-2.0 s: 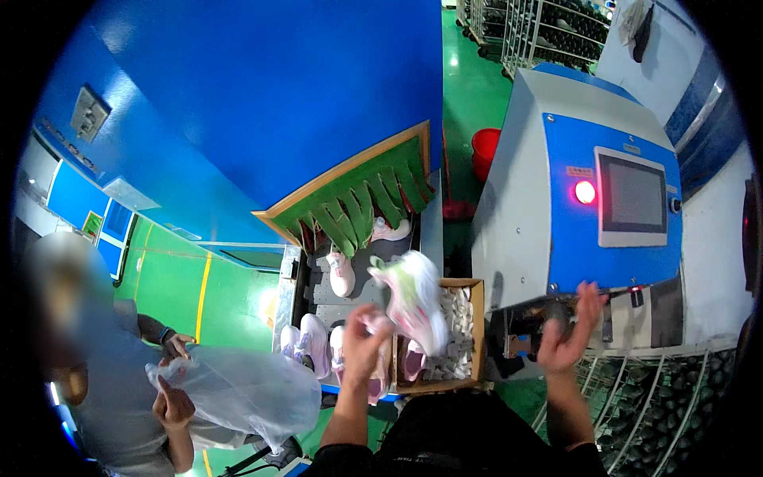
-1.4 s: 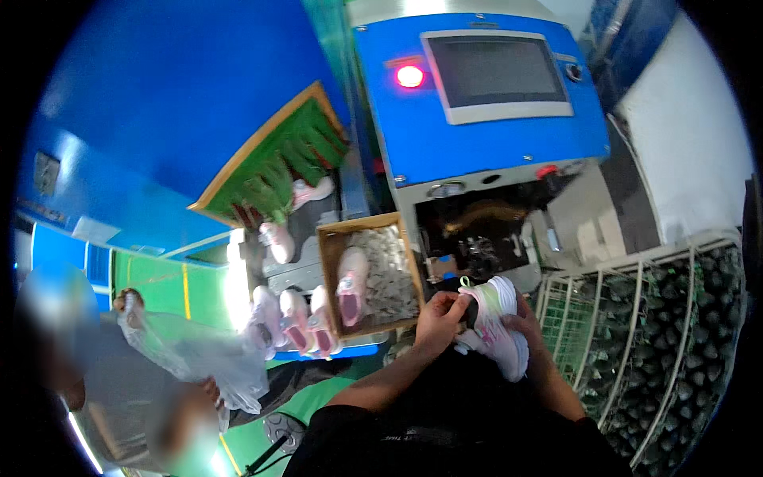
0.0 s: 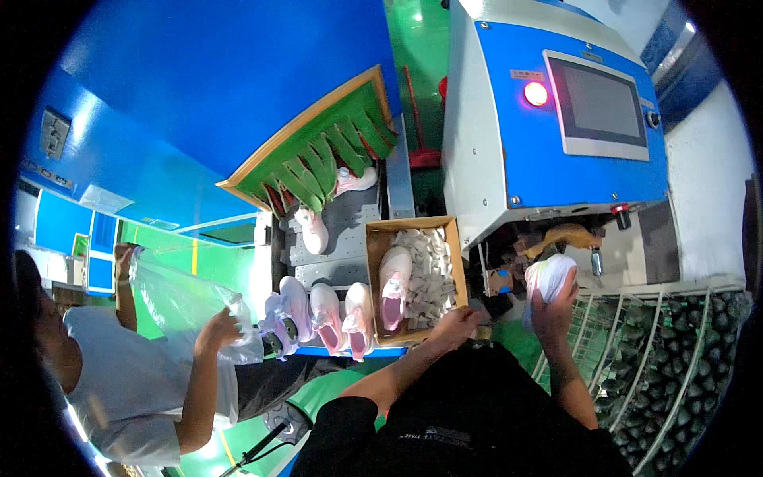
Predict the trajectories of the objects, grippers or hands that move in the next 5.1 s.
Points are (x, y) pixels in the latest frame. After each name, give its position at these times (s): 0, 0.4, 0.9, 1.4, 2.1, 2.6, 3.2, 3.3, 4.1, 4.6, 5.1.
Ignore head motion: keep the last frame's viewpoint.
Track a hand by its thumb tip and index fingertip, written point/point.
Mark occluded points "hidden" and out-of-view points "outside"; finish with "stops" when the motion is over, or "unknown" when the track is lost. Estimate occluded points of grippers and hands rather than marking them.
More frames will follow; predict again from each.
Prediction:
pink and white sneaker: (547, 281) (517, 370) (499, 364) (532, 357) (502, 362) (420, 283) (452, 388) (435, 401) outside hidden hidden
pink and white sneaker: (395, 286) (395, 286) (395, 286) (395, 286) (395, 286) (388, 281) (412, 390) (397, 417) outside hidden hidden
dark green shoe last: hidden (540, 286) (550, 327) (573, 377) hidden hidden hidden hidden hidden hidden hidden
left hand: (481, 314)/(474, 314) (508, 337)/(509, 348) (499, 366)/(486, 351) (527, 365)/(522, 361) (487, 377)/(481, 358) (414, 320)/(406, 314) (431, 415)/(428, 398) (428, 428)/(423, 414) outside (374, 431)/(366, 427) (332, 254)/(312, 248)
right hand: (541, 287)/(577, 265) (529, 362)/(553, 329) (549, 348)/(554, 320) (571, 386)/(577, 378) (621, 340)/(620, 341) (513, 331)/(512, 322) (517, 317)/(515, 314) (522, 310)/(520, 306) (528, 335)/(526, 325) (523, 335)/(520, 322) (565, 203)/(572, 167)

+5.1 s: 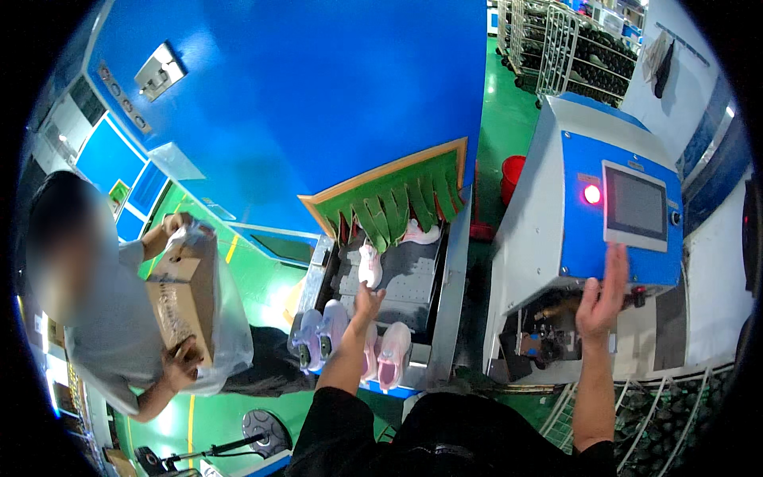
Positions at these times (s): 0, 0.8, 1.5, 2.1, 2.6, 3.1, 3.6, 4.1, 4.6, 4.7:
pink and white sneaker: (370, 265) (421, 269) (560, 402) (588, 352) (582, 332) (580, 383) (527, 421) (538, 418) (568, 433) (570, 432)
dark green shoe last: hidden (405, 260) (538, 392) hidden hidden (582, 340) (565, 364) (568, 442) hidden hidden
left hand: (388, 291)/(371, 280) (407, 292)/(392, 280) (534, 378)/(531, 381) (548, 385)/(546, 381) (514, 378)/(510, 382) (534, 388)/(532, 403) (514, 397)/(505, 406) (522, 387)/(513, 394) (543, 430)/(525, 430) (544, 432)/(529, 433)
right hand: (603, 283)/(613, 257) (590, 295)/(606, 269) (562, 408)/(566, 375) (575, 359)/(592, 328) (569, 349)/(585, 319) (558, 398)/(581, 381) (557, 370)/(564, 358) (571, 444)/(564, 435) (601, 450)/(601, 452) (605, 450)/(605, 450)

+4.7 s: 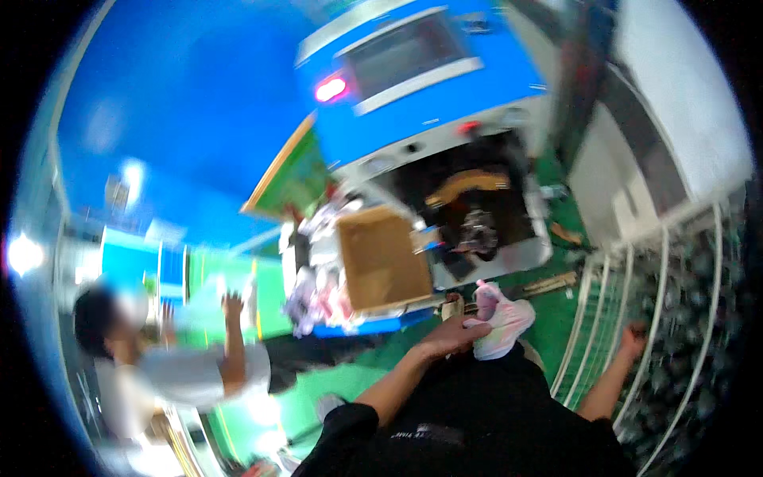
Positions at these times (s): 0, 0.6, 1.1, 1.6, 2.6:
pink and white sneaker: (501, 322) (312, 308) (320, 293) (317, 361) outside
pink and white sneaker: (340, 301) (337, 304) (335, 306) (332, 363) hidden
left hand: (482, 329)/(477, 333) (340, 342)/(342, 332) (343, 331)/(342, 326) (346, 374)/(354, 375) (322, 466)/(327, 463)
right hand: (636, 325)/(634, 325) (509, 295)/(508, 294) (501, 308)/(505, 302) (483, 285)/(488, 276) (443, 298)/(444, 287)

